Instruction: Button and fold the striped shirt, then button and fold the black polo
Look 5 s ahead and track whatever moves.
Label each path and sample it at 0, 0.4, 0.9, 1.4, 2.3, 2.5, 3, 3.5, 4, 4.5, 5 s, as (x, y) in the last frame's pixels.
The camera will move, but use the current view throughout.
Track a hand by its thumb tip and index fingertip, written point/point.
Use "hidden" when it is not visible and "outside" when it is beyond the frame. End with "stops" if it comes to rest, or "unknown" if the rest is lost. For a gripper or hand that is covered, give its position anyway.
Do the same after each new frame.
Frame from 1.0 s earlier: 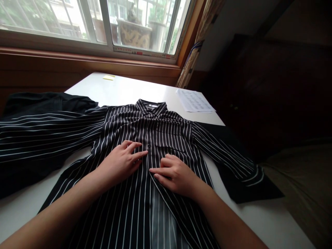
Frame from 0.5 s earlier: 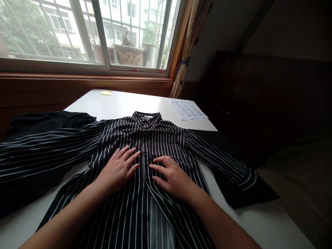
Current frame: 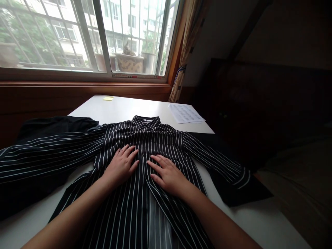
black shirt with white stripes: (143, 173) (144, 162) (145, 151) (145, 152) stops
left hand: (138, 162)/(138, 151) (139, 151)/(138, 141) (140, 140)/(139, 133) (138, 142)/(137, 135) (147, 173)/(148, 172) (147, 172)/(147, 172) (146, 169)/(147, 168) (145, 174)/(147, 171) (144, 174)/(147, 171) (144, 173)/(148, 169) (146, 173)/(148, 172)
right hand: (151, 176)/(148, 162) (151, 164)/(148, 152) (151, 150)/(148, 141) (156, 154)/(153, 144) (165, 168)/(166, 172) (169, 167)/(171, 171) (155, 166)/(155, 166) (154, 173)/(153, 174) (156, 168)/(155, 168) (153, 170)/(151, 171) (152, 171)/(149, 171)

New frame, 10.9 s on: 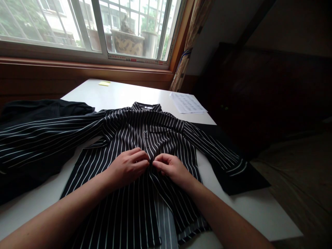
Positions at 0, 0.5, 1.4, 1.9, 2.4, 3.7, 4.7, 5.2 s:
left hand: (147, 165)/(147, 168) (146, 164)/(147, 166) (144, 168)/(151, 168) (149, 165)/(148, 163) (148, 164)/(149, 161) stops

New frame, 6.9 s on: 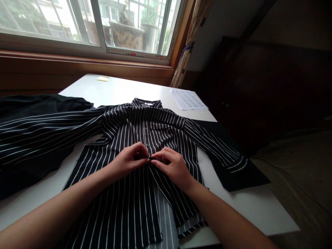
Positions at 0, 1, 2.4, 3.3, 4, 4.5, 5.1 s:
left hand: (149, 160)/(148, 157) (150, 160)/(148, 157) (141, 164)/(144, 165) (145, 170)/(146, 168) stops
right hand: (153, 161)/(152, 158) (154, 160)/(153, 159) (155, 172)/(158, 172) (153, 177)/(158, 173) (158, 172)/(159, 172) (159, 166)/(159, 167) (154, 172)/(156, 171)

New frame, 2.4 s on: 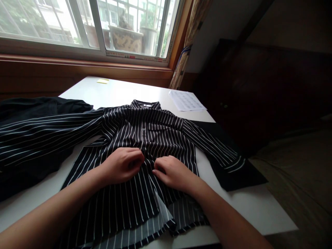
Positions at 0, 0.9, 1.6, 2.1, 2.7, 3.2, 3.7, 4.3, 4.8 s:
left hand: (139, 164)/(142, 165) (144, 171)/(145, 169) (144, 169)/(144, 170) (145, 170)/(148, 171) (145, 170)/(146, 171) (145, 170)/(148, 171) (145, 172)/(146, 172) stops
right hand: (154, 172)/(157, 172) (152, 177)/(157, 173) (156, 172)/(157, 173) (157, 166)/(157, 167) (152, 172)/(155, 171) (154, 165)/(154, 168) stops

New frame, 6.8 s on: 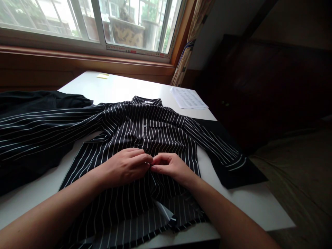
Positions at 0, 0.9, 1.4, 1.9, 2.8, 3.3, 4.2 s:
left hand: (148, 167)/(149, 168) (148, 170)/(149, 169) (147, 169)/(146, 171) (147, 171)/(146, 173) (151, 182)/(148, 185) (149, 183)/(145, 186) (149, 183)/(143, 187)
right hand: (151, 170)/(150, 166) (151, 166)/(151, 164) (152, 168)/(152, 167) (153, 164)/(152, 166) (155, 170)/(155, 172) stops

